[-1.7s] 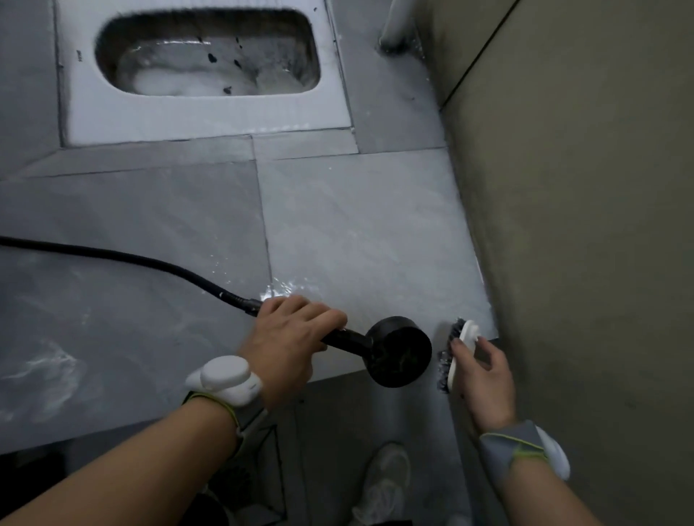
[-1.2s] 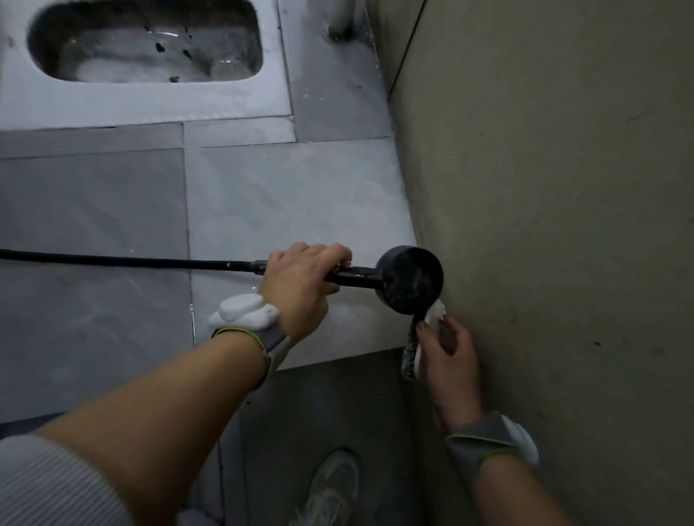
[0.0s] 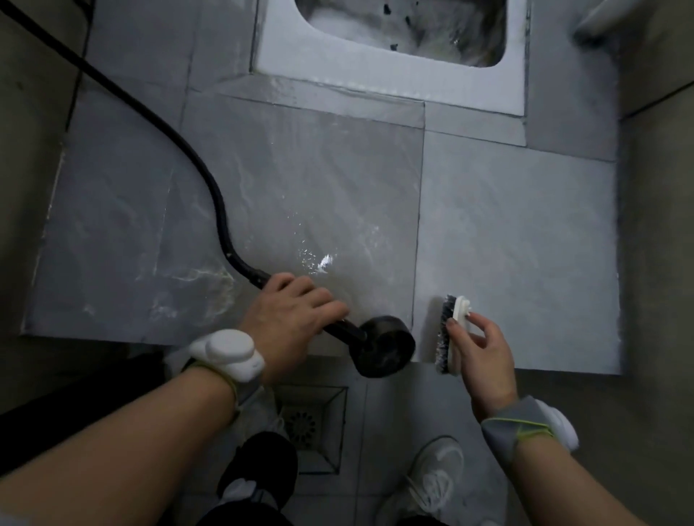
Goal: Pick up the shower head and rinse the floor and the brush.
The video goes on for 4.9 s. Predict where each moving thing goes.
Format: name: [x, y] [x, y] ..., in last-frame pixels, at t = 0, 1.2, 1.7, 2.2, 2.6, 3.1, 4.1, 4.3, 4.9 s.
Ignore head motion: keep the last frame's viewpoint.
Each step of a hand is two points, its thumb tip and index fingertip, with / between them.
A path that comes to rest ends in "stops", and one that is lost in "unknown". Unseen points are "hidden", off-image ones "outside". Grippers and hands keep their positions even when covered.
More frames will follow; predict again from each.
black handheld shower head: [360, 338] [291, 157] [233, 170] [227, 185] [243, 183] [188, 207] [216, 384] [223, 396] [263, 351]
white scrub brush: [453, 334] [346, 231] [346, 231] [346, 231] [346, 231] [346, 231] [335, 241] [300, 293] [289, 278]
left hand: [312, 329]/[341, 312] [253, 234]/[247, 214] [167, 139]/[170, 130] [163, 143]/[165, 132] [160, 163]/[166, 149] [185, 213]/[204, 226] [218, 398]/[201, 383] [225, 418]/[211, 395] [256, 374]/[252, 343]
right hand: [445, 322]/[460, 312] [253, 187]/[259, 175] [214, 217]/[219, 213] [224, 235]/[217, 224] [231, 235]/[227, 223] [187, 268]/[176, 233] [336, 257]/[343, 230] [322, 313]/[304, 284] [295, 265]/[277, 267]

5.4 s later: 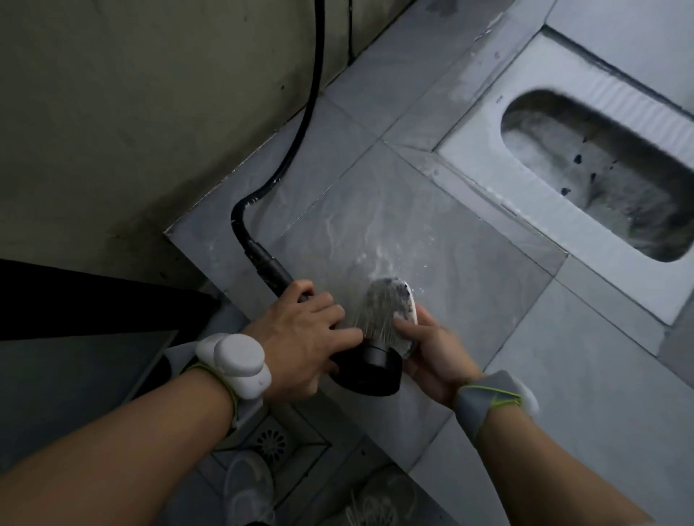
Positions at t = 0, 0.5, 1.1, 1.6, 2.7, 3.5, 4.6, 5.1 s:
black handheld shower head: [347, 360] [372, 354] [344, 352] [350, 340] [345, 303] [349, 329] [450, 398] [547, 464]
white scrub brush: [391, 317] [413, 310] [401, 303] [416, 289] [392, 245] [399, 294] [479, 379] [595, 457]
left hand: [330, 374]/[346, 348] [358, 365]/[375, 339] [328, 363]/[347, 342] [348, 344]/[360, 326] [338, 311]/[352, 294] [343, 335]/[354, 318] [446, 402]/[456, 381] [542, 465]/[552, 442]
right hand: [391, 325]/[383, 302] [405, 319]/[402, 301] [397, 310]/[410, 334] [404, 298]/[437, 279] [384, 258]/[396, 238] [407, 276]/[408, 281] [471, 381]/[475, 365] [613, 434]/[591, 424]

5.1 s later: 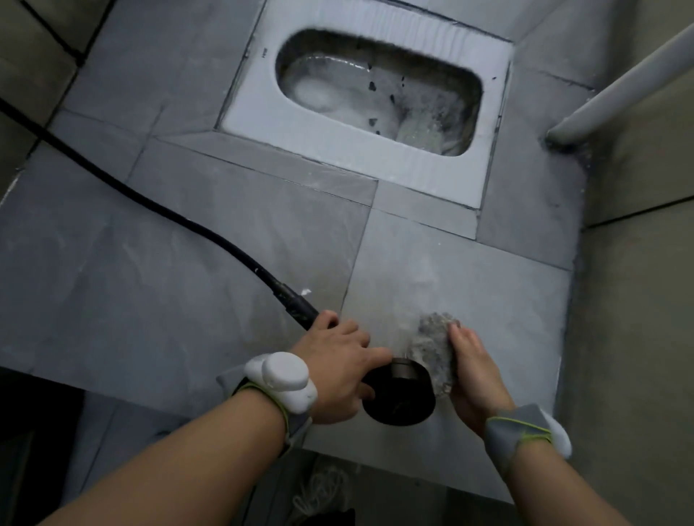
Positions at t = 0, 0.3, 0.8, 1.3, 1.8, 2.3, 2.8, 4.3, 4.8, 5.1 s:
black handheld shower head: [381, 384] [435, 410] [281, 395] [214, 431] [419, 474] [456, 402] [212, 341] outside [120, 288] [175, 299]
white scrub brush: [436, 351] [458, 362] [379, 363] [324, 400] [527, 460] [535, 425] [335, 359] [150, 295] [247, 290] [316, 292]
left hand: [376, 387]/[382, 362] [430, 414]/[434, 390] [271, 414]/[277, 385] [196, 454]/[206, 421] [413, 478]/[425, 449] [452, 408]/[458, 384] [206, 352]/[219, 327] outside [108, 298]/[130, 269] [175, 305]/[183, 278]
right hand: [447, 324]/[434, 323] [464, 353]/[454, 338] [386, 340]/[383, 320] [321, 374]/[338, 347] [518, 434]/[541, 412] [526, 397]/[544, 374] [319, 335]/[347, 310] [149, 316]/[152, 271] [240, 313]/[250, 268] [297, 299]/[329, 272]

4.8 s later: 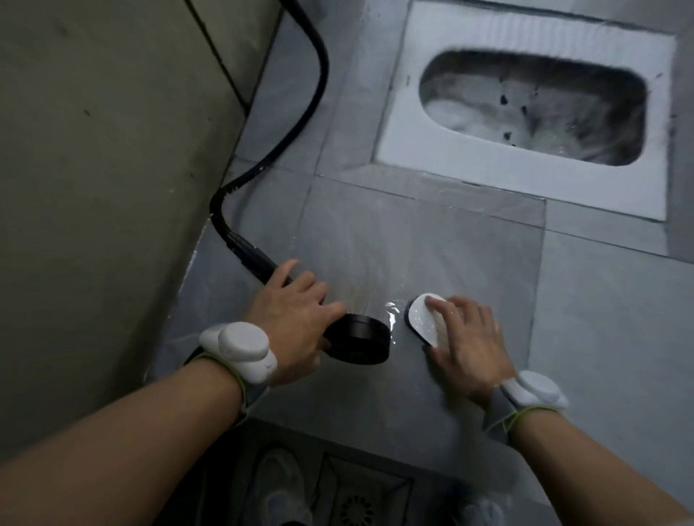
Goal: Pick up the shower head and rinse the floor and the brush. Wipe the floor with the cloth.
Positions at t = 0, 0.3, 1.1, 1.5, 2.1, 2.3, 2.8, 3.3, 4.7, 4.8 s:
black handheld shower head: [336, 330] [399, 341] hidden hidden hidden hidden hidden hidden hidden hidden
white scrub brush: [433, 323] [524, 325] hidden hidden hidden hidden hidden hidden hidden hidden
left hand: [329, 341]/[340, 310] [404, 348]/[400, 318] unknown
right hand: [428, 347]/[432, 300] [501, 333]/[528, 302] unknown

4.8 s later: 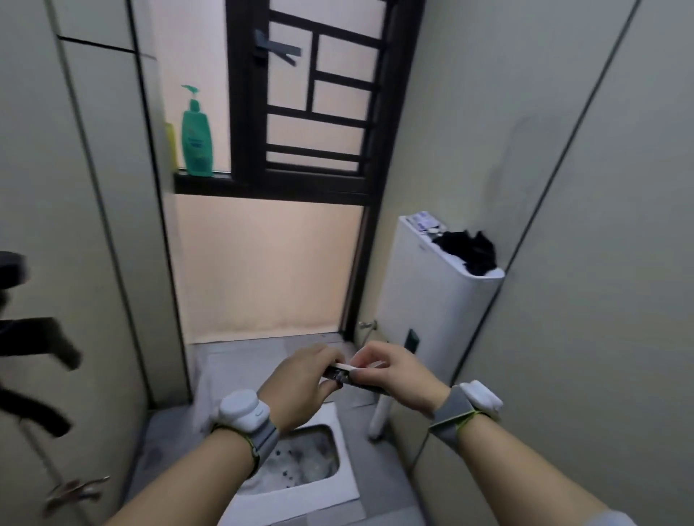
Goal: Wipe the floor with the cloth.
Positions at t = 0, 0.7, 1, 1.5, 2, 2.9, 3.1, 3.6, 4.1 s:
white scrub brush: [349, 376] [525, 301] [524, 292] [480, 253] [499, 262] hidden hidden hidden hidden
black cloth: [467, 248] [518, 245] [512, 241] [480, 270] [461, 335] outside outside outside outside
left hand: [343, 377]/[346, 360] [504, 266]/[503, 232] [486, 249]/[475, 248] [436, 272]/[431, 273] [416, 326]/[402, 317] outside outside outside outside
right hand: [350, 375]/[357, 372] [511, 302]/[518, 304] [511, 294]/[516, 294] [463, 255]/[470, 252] [425, 325]/[420, 303] outside outside outside outside

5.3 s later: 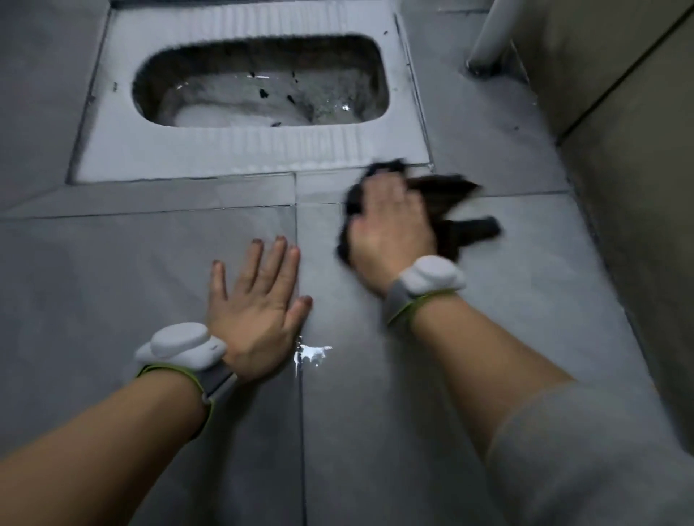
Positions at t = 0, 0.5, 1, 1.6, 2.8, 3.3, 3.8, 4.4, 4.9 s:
black cloth: [414, 217] [331, 211] [502, 414] [473, 512] [141, 465] [258, 258] [292, 196] [220, 169] [151, 210]
left hand: [304, 294]/[290, 238] [210, 312]/[182, 252] [220, 448]/[226, 376] [166, 504]/[204, 426] outside [87, 344]/[100, 287] [121, 320]/[108, 251] [118, 313]/[101, 244] outside
right hand: [359, 218]/[378, 184] [275, 208]/[301, 173] [448, 404]/[483, 357] [422, 478]/[469, 439] outside/[119, 440] [233, 269]/[256, 222] [265, 196]/[281, 165] [193, 175]/[200, 144] [108, 202]/[134, 184]

